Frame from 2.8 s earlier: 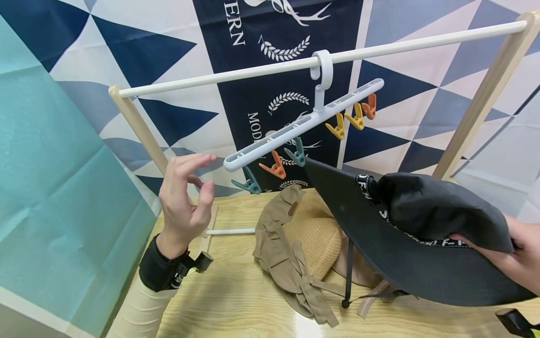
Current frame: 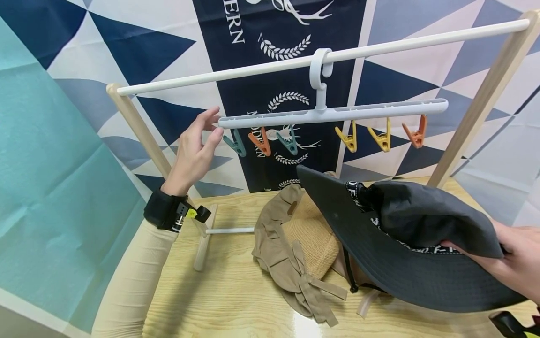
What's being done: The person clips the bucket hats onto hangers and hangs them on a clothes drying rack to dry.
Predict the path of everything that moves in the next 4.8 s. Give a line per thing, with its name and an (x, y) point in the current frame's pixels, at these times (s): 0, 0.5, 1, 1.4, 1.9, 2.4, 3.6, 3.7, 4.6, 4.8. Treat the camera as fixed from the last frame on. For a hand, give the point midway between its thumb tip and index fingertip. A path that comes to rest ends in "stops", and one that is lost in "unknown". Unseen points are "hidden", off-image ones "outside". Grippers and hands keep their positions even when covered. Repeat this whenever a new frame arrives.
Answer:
black bucket hat: (411, 239) (411, 240) (410, 240) (410, 240) (410, 240) (409, 241) (409, 233) stops
pale blue hanger with colored clips: (321, 114) (321, 114) (314, 114) (317, 116) (325, 117) (323, 121) (284, 129) (283, 128) (289, 122) (289, 122)
left hand: (228, 119) (231, 128) (225, 144) (244, 161) (290, 175) (302, 185) (373, 183) (370, 184) (334, 176) (307, 176)
right hand: (469, 239) (470, 239) (469, 238) (470, 237) (470, 240) (470, 243) (466, 234) (465, 234) (464, 228) (462, 226)

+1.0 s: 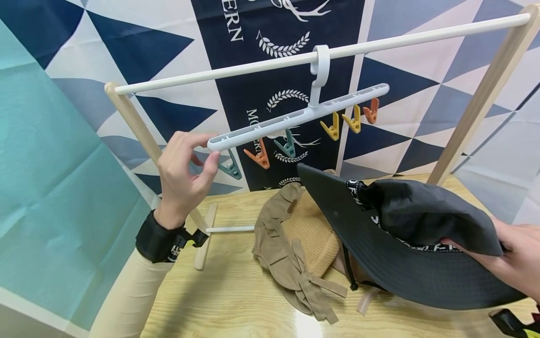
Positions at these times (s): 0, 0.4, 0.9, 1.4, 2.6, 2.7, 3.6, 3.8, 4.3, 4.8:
black bucket hat: (410, 238) (410, 238) (410, 238) (409, 239) (409, 231) (408, 231) (408, 227) (409, 227) stops
pale blue hanger with colored clips: (312, 112) (315, 114) (323, 115) (321, 118) (281, 126) (280, 126) (285, 120) stops
left hand: (223, 143) (242, 160) (288, 173) (300, 183) (371, 181) (369, 182) (333, 174) (306, 175) (279, 190) (276, 197)
right hand: (469, 235) (471, 234) (470, 237) (470, 241) (466, 232) (465, 231) (464, 225) (462, 223) stops

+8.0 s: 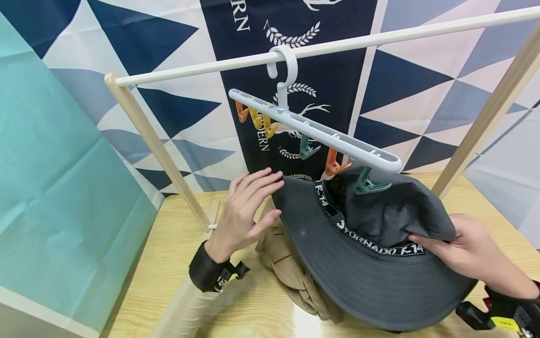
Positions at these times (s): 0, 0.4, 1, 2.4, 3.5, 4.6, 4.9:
black bucket hat: (370, 244) (357, 248) (350, 254) (344, 265) (334, 265) (339, 271) (341, 272)
left hand: (291, 195) (304, 193) (309, 206) (316, 213) (321, 215) (322, 222) (323, 222)
right hand: (427, 242) (406, 243) (396, 243) (385, 262) (395, 244) (405, 186) (396, 179)

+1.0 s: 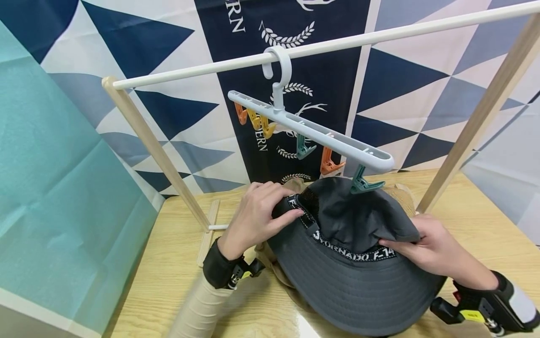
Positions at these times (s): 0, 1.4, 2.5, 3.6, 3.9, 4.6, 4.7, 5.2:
black bucket hat: (348, 252) (342, 263) (331, 263) (337, 269) stops
left hand: (307, 205) (314, 211) (318, 213) (319, 220) stops
right hand: (393, 239) (383, 259) (392, 241) (401, 183) (391, 176) (377, 172) (377, 173) (377, 180)

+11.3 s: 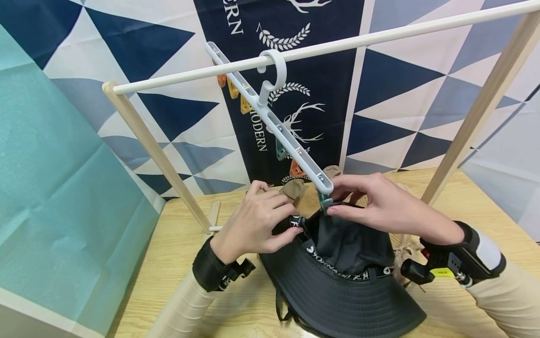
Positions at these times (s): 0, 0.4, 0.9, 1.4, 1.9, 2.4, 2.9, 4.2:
black bucket hat: (338, 269) (332, 270) (329, 262) stops
left hand: (307, 222) (299, 223) (298, 217) (289, 204) (269, 197) (256, 199) stops
right hand: (335, 205) (334, 208) (340, 201) (362, 193) (390, 187) (400, 184) (403, 182) (405, 176)

